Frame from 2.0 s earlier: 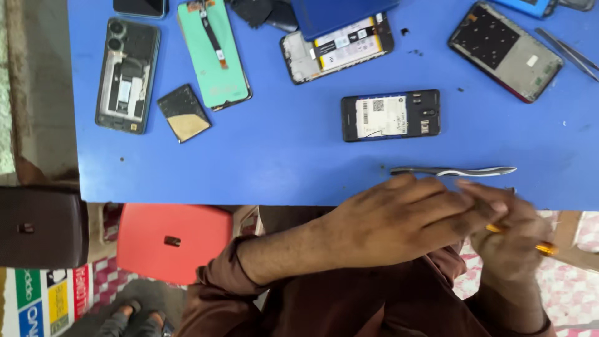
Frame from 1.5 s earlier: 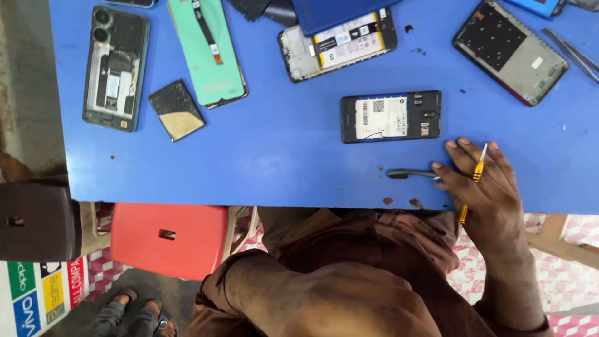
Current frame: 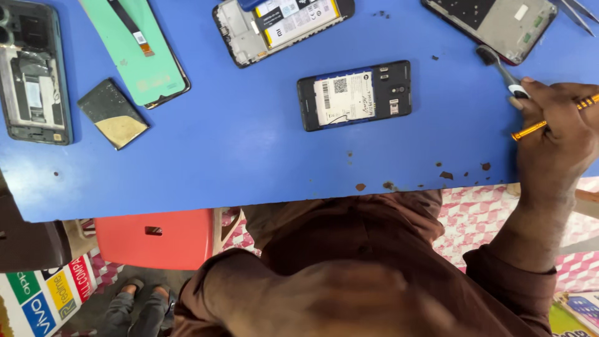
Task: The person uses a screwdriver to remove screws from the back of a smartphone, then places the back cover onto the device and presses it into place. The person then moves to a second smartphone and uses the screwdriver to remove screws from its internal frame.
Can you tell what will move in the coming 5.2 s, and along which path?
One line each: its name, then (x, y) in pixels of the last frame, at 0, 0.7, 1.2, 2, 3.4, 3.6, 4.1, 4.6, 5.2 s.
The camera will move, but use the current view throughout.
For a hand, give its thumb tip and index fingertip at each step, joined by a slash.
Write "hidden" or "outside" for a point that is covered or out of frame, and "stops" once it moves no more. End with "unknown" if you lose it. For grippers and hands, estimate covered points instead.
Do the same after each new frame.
gold precision screwdriver: (557, 117) (558, 126) (549, 109) (558, 90) (536, 151) (482, 128) (445, 111) (466, 119) (459, 113)
grey and white toothbrush: (516, 89) (531, 91) (518, 80) (532, 56) (509, 68) stops
black battery with tan patch: (113, 113) (113, 113) (113, 113) (113, 113) (94, 129) (216, 125) (372, 117) (383, 113) (372, 99)
left hand: outside outside outside outside (83, 149)/(94, 137) (176, 131)/(201, 120) (341, 122)/(353, 106) (368, 137)/(359, 93) (366, 131)/(344, 96)
right hand: (521, 117)/(529, 93) (540, 102)/(546, 90) (530, 89)/(536, 78) (528, 76)/(536, 64) (516, 109)/(530, 84) (457, 134)/(465, 92) (389, 123)/(412, 102) (400, 114)/(422, 106) (395, 106)/(408, 106)

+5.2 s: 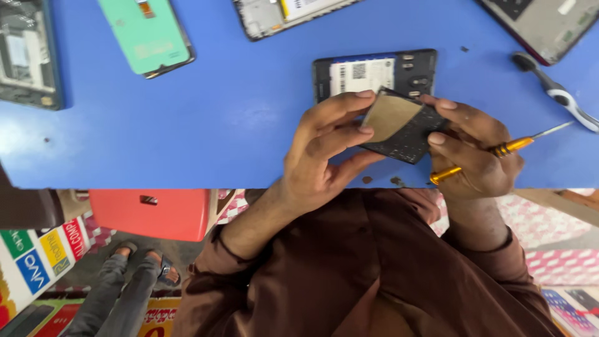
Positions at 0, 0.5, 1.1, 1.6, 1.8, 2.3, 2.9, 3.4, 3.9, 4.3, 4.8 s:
gold precision screwdriver: (499, 152) (480, 149) (487, 144) (498, 136) (491, 138) (467, 134) (479, 140) (493, 141) (519, 139) (516, 139) (496, 154)
black battery with tan patch: (402, 126) (387, 121) (401, 134) (385, 118) (377, 117) (390, 130) (399, 125) (374, 121) (325, 91) (356, 83) (362, 79)
left hand: (389, 159)/(371, 125) (372, 155)/(356, 103) (378, 142)/(371, 107) (355, 120)/(355, 95) (343, 116)/(346, 95) (352, 129)/(364, 108) (366, 156)/(362, 104) (339, 116)/(340, 79) (297, 96)/(289, 65) (325, 89)/(325, 65) (344, 103)/(331, 112)
right hand: (423, 131)/(439, 133) (408, 127)/(419, 129) (434, 140)/(457, 128) (470, 136)/(477, 104) (446, 141)/(469, 108) (396, 158)/(426, 114) (395, 158)/(443, 118) (423, 159)/(459, 108) (479, 119)/(526, 85) (475, 117)/(520, 87) (476, 121)/(519, 92)

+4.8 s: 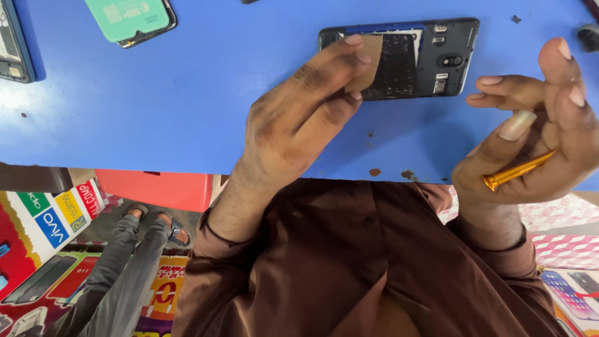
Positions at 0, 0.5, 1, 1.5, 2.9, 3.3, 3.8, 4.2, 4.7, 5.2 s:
gold precision screwdriver: (537, 163) (527, 161) (535, 99) (528, 90) (529, 84) (526, 82) (524, 83) stops
black battery with tan patch: (379, 66) (367, 68) (369, 66) (368, 68) (372, 77) (371, 76) (373, 75) (384, 76) stops
left hand: (355, 92)/(339, 104) (339, 113)/(334, 97) (343, 105)/(332, 52) (342, 108)/(334, 49) (349, 120)/(338, 44) (345, 120)/(337, 49) (349, 117)/(338, 52) (360, 118)/(355, 50) (360, 115)/(365, 82) (363, 109)/(362, 95)
right hand: (516, 120)/(581, 89) (510, 113)/(567, 82) (485, 74)/(507, 44) (469, 68)/(484, 47) (469, 70)/(484, 48) (471, 73)/(483, 44) (473, 75)/(477, 52) (471, 75)/(477, 49) (473, 73)/(475, 53) (470, 72)/(472, 54)

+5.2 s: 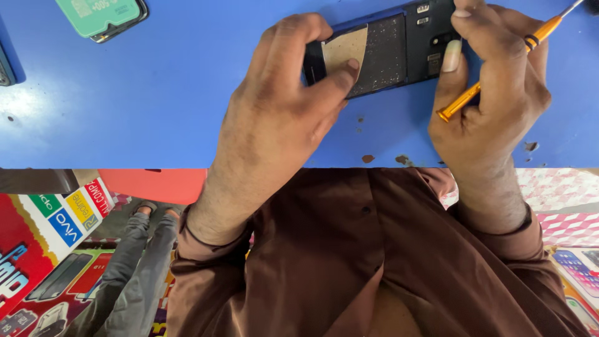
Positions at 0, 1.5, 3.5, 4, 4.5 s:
gold precision screwdriver: (513, 57) (517, 37) (489, 68) (460, 52) (443, 61)
black battery with tan patch: (366, 55) (373, 57) (365, 66) (365, 77) (365, 81)
black smartphone with open battery bay: (383, 50) (391, 49) (382, 56) (380, 67) (379, 69)
right hand: (459, 49)/(460, 28) (427, 71)/(492, 20) (393, 87)/(465, 13) (351, 105)/(405, 25) (365, 84)/(383, 30)

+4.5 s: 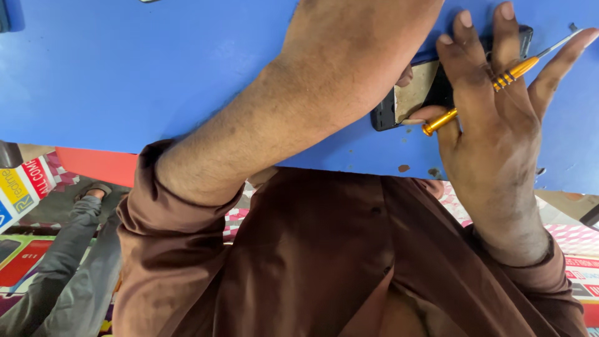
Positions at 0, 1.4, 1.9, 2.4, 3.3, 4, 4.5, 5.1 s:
gold precision screwdriver: (501, 81) (553, 109) (560, 110) (560, 110) (550, 135) (548, 134) stops
black battery with tan patch: (423, 89) (416, 84) (416, 82) (417, 83) (415, 83) (416, 81) (415, 80) (416, 75)
black smartphone with open battery bay: (440, 80) (429, 74) (434, 75) (434, 75) (431, 76) (432, 74) (431, 73) (431, 68)
left hand: (417, 11)/outside (372, 139)/(372, 87) (380, 133)/(373, 76) (376, 127)/(376, 81) (372, 132)/(379, 62) (371, 130)/(375, 78) (370, 130)/(374, 80) (374, 126)/(378, 71)
right hand: (418, 92)/(448, 45) (468, 106)/(503, 63) (477, 100)/(506, 70) (479, 97)/(507, 71) (557, 187)/(558, 100) (568, 176)/(546, 100) (566, 169)/(546, 99) (570, 162)/(544, 91)

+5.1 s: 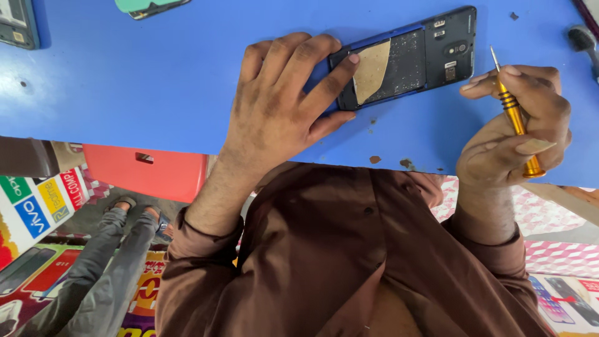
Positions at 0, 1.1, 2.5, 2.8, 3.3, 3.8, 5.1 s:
gold precision screwdriver: (513, 112) outside (568, 82) (573, 77) outside outside (522, 91)
dark blue phone back cover: hidden hidden outside outside hidden hidden (417, 55)
left hand: (349, 118)/(345, 63) (359, 113)/(355, 28) (348, 73)/(335, 17) (339, 56)/(328, 12) unknown
right hand: (531, 142)/(509, 75) outside (482, 78)/(518, 57) (477, 75)/(522, 53) (539, 82)/(555, 81) (555, 76)/(566, 75) (451, 85)/(476, 58)

